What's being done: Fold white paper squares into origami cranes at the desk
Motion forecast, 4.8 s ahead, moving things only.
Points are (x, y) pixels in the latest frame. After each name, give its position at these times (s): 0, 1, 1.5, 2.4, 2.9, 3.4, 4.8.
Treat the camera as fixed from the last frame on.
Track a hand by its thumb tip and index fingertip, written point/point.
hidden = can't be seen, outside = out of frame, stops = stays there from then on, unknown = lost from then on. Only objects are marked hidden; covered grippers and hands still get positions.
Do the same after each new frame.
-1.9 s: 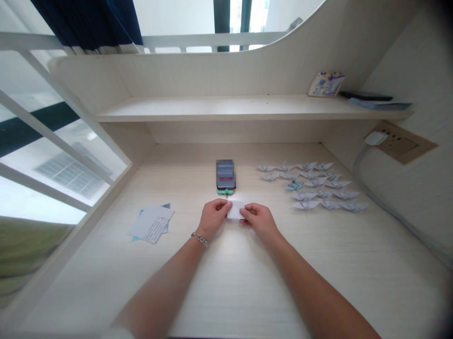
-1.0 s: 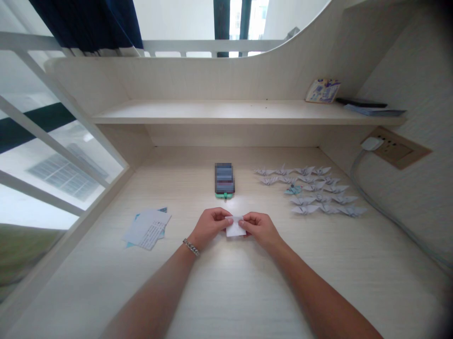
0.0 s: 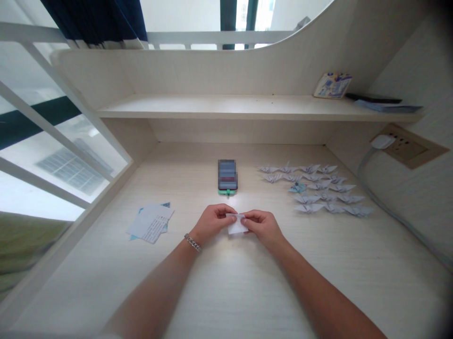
left hand: (237, 219)/(238, 217) (236, 221)/(237, 218) (236, 218)/(236, 215) (238, 220)/(238, 218) (236, 220)/(238, 219) (236, 220)/(238, 219) (235, 214)/(237, 208)

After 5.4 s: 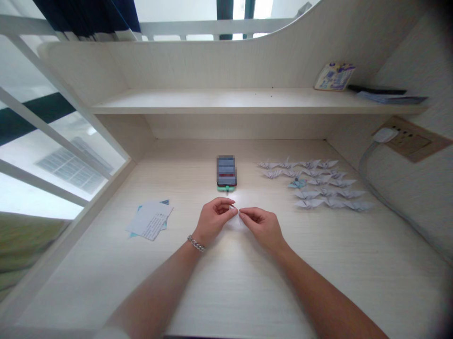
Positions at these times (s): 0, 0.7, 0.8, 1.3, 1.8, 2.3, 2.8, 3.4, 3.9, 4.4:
white folded origami paper: (237, 217) (236, 220) (236, 220) (235, 223) stops
right hand: (243, 216)/(239, 212) (239, 217)/(237, 215) (240, 215)/(238, 214) (240, 217)/(238, 215) (238, 218)/(237, 215) (239, 217)/(238, 215) (236, 219)/(238, 223) (237, 219)/(238, 222) (240, 218)/(239, 220) (244, 220)/(242, 224)

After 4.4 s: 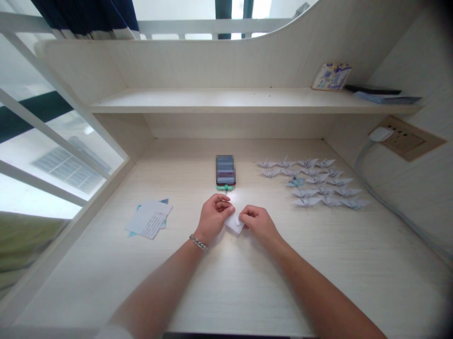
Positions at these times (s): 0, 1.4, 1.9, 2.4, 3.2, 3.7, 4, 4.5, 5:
white folded origami paper: (234, 222) (246, 216) (238, 225) (234, 223) (237, 210) (237, 215) (235, 217) stops
left hand: (234, 208)/(228, 200) (228, 209)/(229, 211) (237, 215)/(237, 218) (232, 211)/(230, 215) (238, 213)/(236, 211) (238, 214)/(237, 212) (236, 213)/(236, 212) (238, 215)/(237, 214) (238, 215)/(240, 215)
right hand: (243, 218)/(240, 222) (251, 210)/(251, 213) (242, 218)/(239, 222) (240, 216)/(240, 219) (243, 209)/(243, 209) (243, 212)/(242, 211) stops

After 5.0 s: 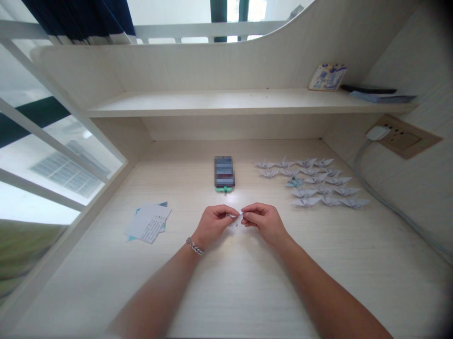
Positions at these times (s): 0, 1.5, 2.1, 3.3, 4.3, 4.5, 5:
left hand: (237, 217)/(239, 217) (237, 217)/(239, 217) (236, 219)/(240, 216) (235, 220)/(238, 217) (240, 218)/(238, 210) stops
right hand: (244, 214)/(243, 211) (243, 214)/(241, 213) (241, 217)/(240, 217) (239, 219)/(238, 221) (240, 213)/(239, 217) (240, 214)/(238, 217) (239, 216)/(237, 220)

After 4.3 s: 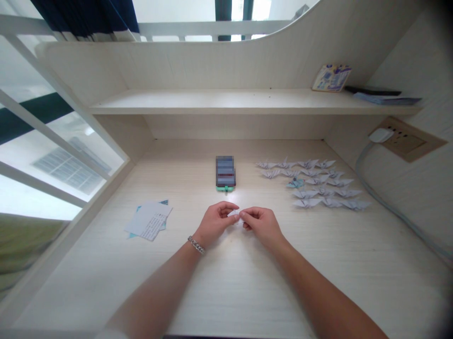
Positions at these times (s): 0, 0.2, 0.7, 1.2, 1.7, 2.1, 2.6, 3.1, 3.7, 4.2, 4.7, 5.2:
white folded origami paper: (237, 218) (236, 217) (235, 221) (236, 216) (237, 216) (238, 219) (238, 222) (237, 221) (238, 224) (237, 220) (240, 227) (241, 224)
left hand: (240, 217)/(239, 210) (238, 214)/(238, 208) (235, 212)/(237, 207) (234, 210)/(231, 204) (234, 211)/(231, 204) (237, 214)/(237, 209) (237, 215)/(238, 218) (235, 215)/(236, 217) (237, 221)/(239, 223) (234, 213)/(235, 216) (235, 221)/(238, 226) (235, 215)/(237, 217)
right hand: (241, 213)/(240, 216) (241, 214)/(239, 217) (239, 216)/(237, 219) (246, 206)/(243, 215) (243, 212)/(242, 218) (243, 214)/(241, 220) (243, 217)/(240, 222) (243, 216)/(242, 219) (245, 222)/(242, 226) (245, 215)/(243, 216) (246, 217)/(245, 221) (250, 212)/(250, 217)

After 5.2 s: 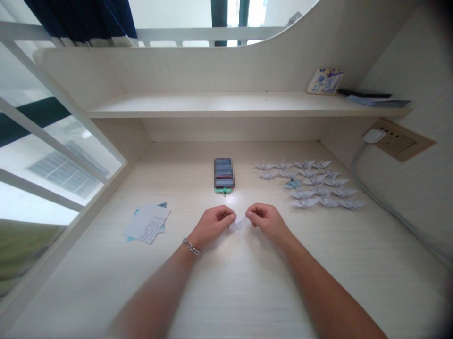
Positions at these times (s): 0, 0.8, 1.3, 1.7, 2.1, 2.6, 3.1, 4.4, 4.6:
white folded origami paper: (239, 225) (233, 220) (234, 220) (232, 220) (232, 220) (231, 227) (230, 225) (228, 207) (227, 208)
left hand: (233, 217)/(235, 219) (231, 215)/(232, 220) (232, 215)/(233, 220) (227, 218)/(230, 221) (229, 217)/(232, 218) (230, 222)/(233, 225) (230, 219)/(231, 224) (228, 210)/(225, 214) (228, 212)/(225, 216)
right hand: (248, 213)/(248, 218) (250, 214)/(247, 214) (237, 212)/(236, 216) (238, 209)/(236, 212) (237, 210)/(236, 213) (238, 221)/(234, 224) (235, 216)/(235, 218) (235, 211)/(231, 202) (236, 211)/(232, 199)

